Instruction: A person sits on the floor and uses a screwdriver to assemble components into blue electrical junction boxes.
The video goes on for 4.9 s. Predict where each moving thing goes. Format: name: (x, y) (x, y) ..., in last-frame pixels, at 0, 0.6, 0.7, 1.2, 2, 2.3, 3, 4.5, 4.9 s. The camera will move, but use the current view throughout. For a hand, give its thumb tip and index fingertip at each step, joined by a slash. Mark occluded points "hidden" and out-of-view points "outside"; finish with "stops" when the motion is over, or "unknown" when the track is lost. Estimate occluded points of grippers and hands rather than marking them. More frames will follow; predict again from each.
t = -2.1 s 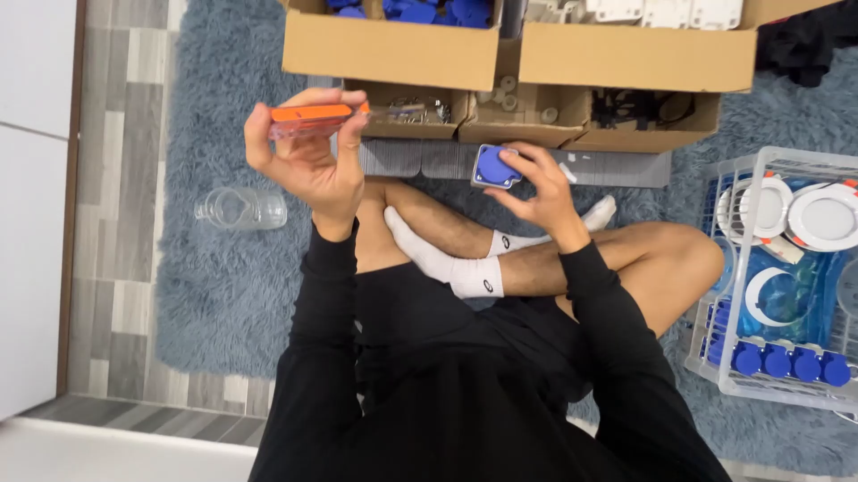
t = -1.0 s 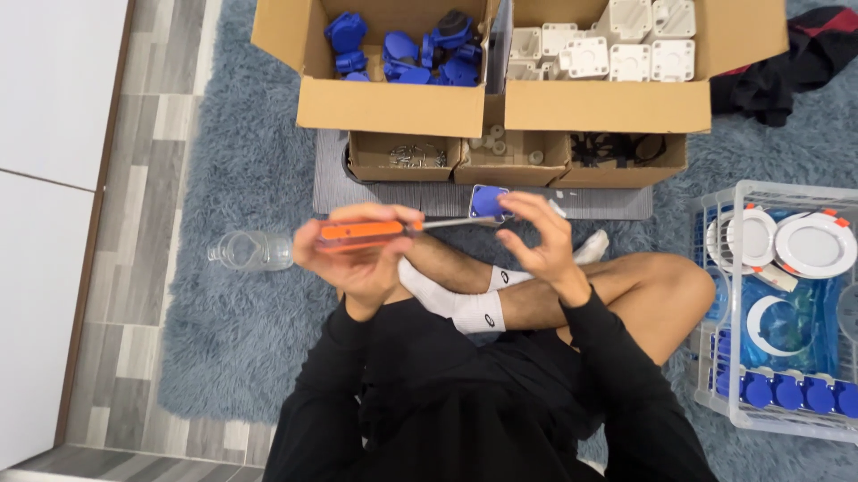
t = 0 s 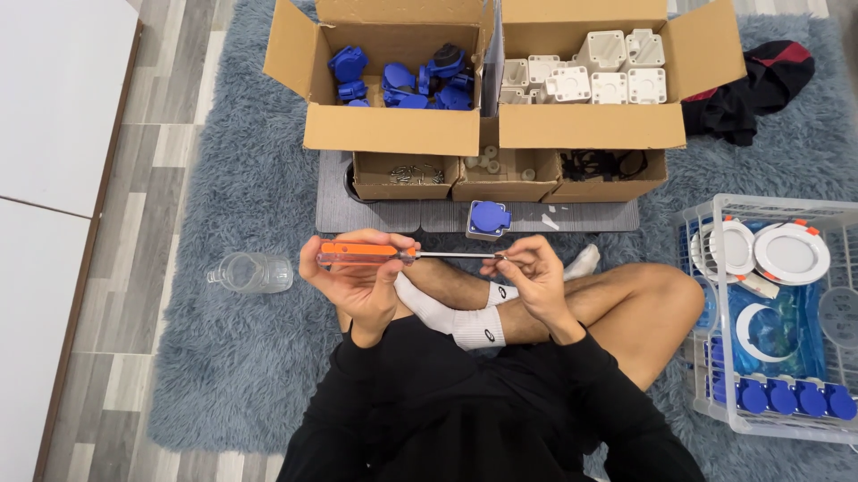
orange-handled screwdriver: (389, 252) (392, 254) (392, 253) (393, 251) (394, 250) (395, 248) (394, 246) (390, 184) (430, 172)
left hand: (398, 260)/(313, 233) (400, 261)/(313, 232) (401, 260)/(313, 231) (401, 256)/(315, 231) (408, 253)/(320, 228) (407, 249)/(321, 223) (405, 247)/(318, 223) (421, 193)/(343, 161) (462, 191)/(405, 145)
right hand: (501, 262)/(506, 247) (507, 266)/(508, 259) (508, 266)/(510, 258) (511, 266)/(515, 261) (503, 267)/(508, 268) (502, 269)/(506, 258) (501, 270)/(508, 264) (484, 240)/(497, 247) (482, 240)/(498, 243)

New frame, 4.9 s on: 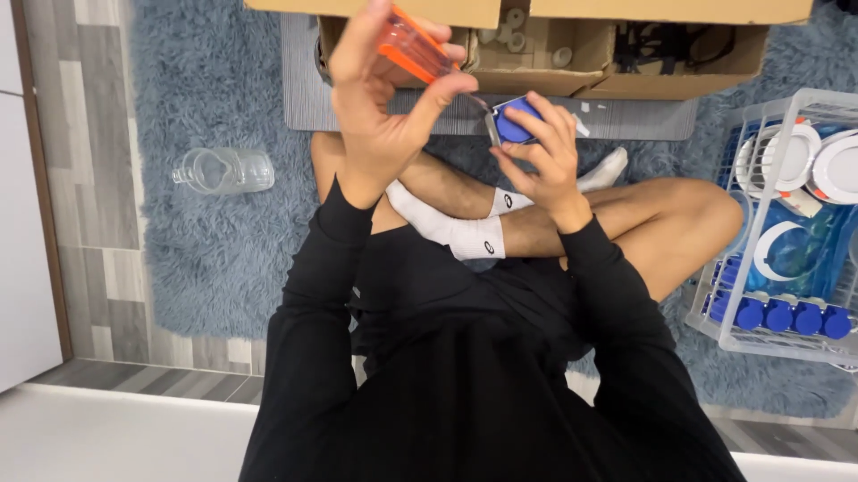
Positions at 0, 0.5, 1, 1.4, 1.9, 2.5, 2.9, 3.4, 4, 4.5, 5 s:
orange-handled screwdriver: (426, 56) (487, 47) (506, 45) (508, 47) (513, 55) (520, 52) (521, 58) (515, 60) (520, 55) (516, 57) (517, 49)
left hand: (472, 86)/(386, 11) (511, 44)/outside (515, 32)/outside (525, 40)/outside (515, 34)/outside (510, 32)/outside (505, 34)/outside (498, 35)/outside (528, 49)/outside (548, 59)/outside (538, 48)/outside

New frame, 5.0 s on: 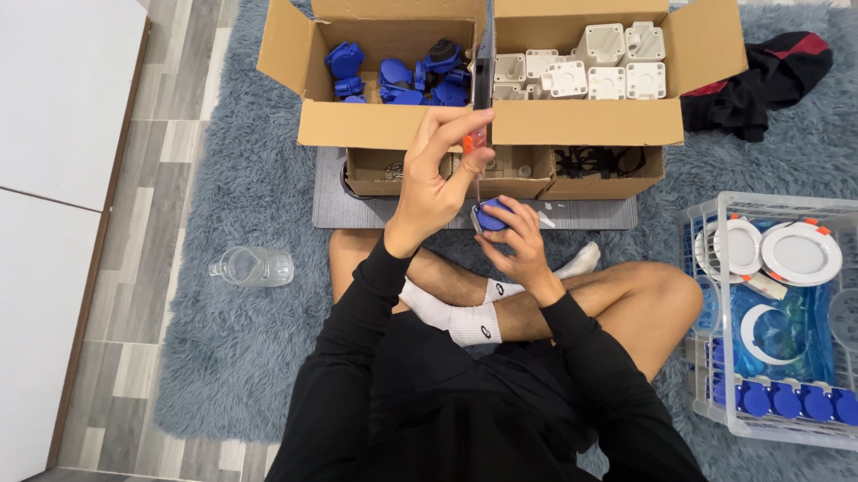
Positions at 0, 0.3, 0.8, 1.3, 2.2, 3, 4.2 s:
left hand: (490, 151)/(492, 109) (485, 152)/(494, 111) (489, 154)/(487, 111) (488, 158)/(483, 105) (480, 155)/(490, 113) (460, 147)/(483, 112) (462, 155)/(480, 114)

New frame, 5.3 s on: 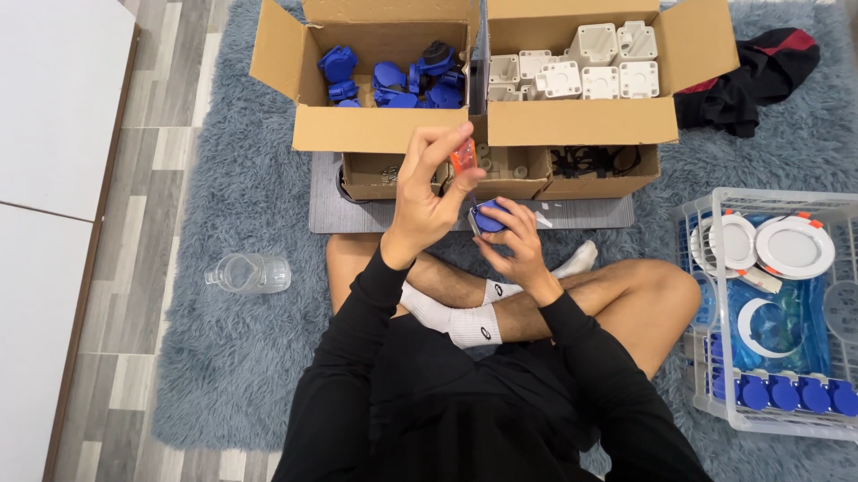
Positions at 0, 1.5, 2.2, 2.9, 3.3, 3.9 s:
left hand: (481, 171)/(469, 122) (477, 172)/(460, 119) (458, 159)/(455, 112) (473, 163)/(460, 119) (474, 162)/(456, 112) (476, 172)/(445, 107)

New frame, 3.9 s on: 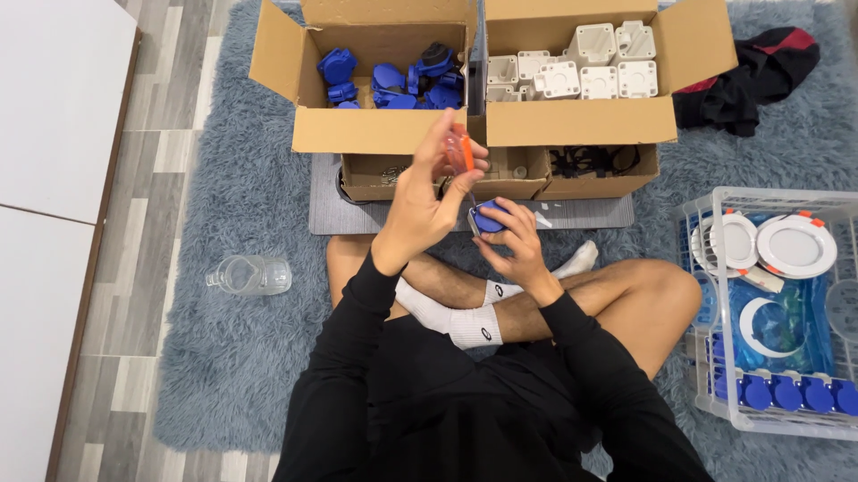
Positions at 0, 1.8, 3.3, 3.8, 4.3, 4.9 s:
orange-handled screwdriver: (464, 158) (494, 301) (494, 310) stops
left hand: (476, 172)/(445, 107) (493, 313)/(506, 311) (491, 326)/(505, 316) (491, 324)/(504, 315) (496, 280)/(496, 263) (492, 240)/(484, 203)

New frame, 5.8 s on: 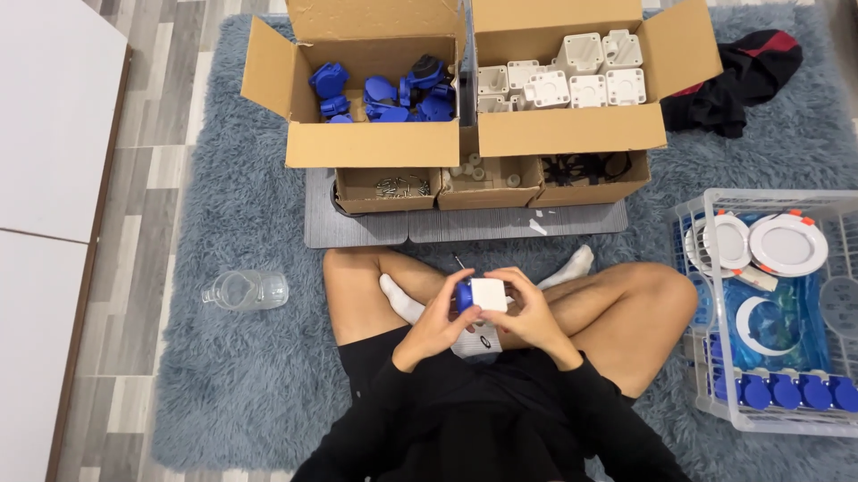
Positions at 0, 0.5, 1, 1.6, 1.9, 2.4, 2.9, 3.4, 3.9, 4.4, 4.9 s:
white junction box with blue cover: (481, 296) (480, 303) (484, 303) (492, 298) (539, 304) outside (751, 342) (753, 339) (764, 332) stops
left hand: (478, 308)/(473, 269) (488, 328)/(481, 282) (492, 326)/(484, 282) (502, 315)/(498, 280) (550, 337)/(543, 298) (530, 322)/(537, 297) (502, 316)/(506, 299) (505, 292)/(512, 273) (398, 92)/(377, 57) (402, 115)/(386, 96) (405, 107)/(390, 96)
right hand: (479, 316)/(485, 276) (498, 302)/(487, 286) (501, 306)/(493, 279) (506, 317)/(520, 271) (530, 312)/(555, 274) (835, 353)/outside (736, 334)/(760, 327) (740, 321)/(751, 322) (664, 247)/(681, 230) (640, 243)/(649, 241) (640, 243)/(648, 243)

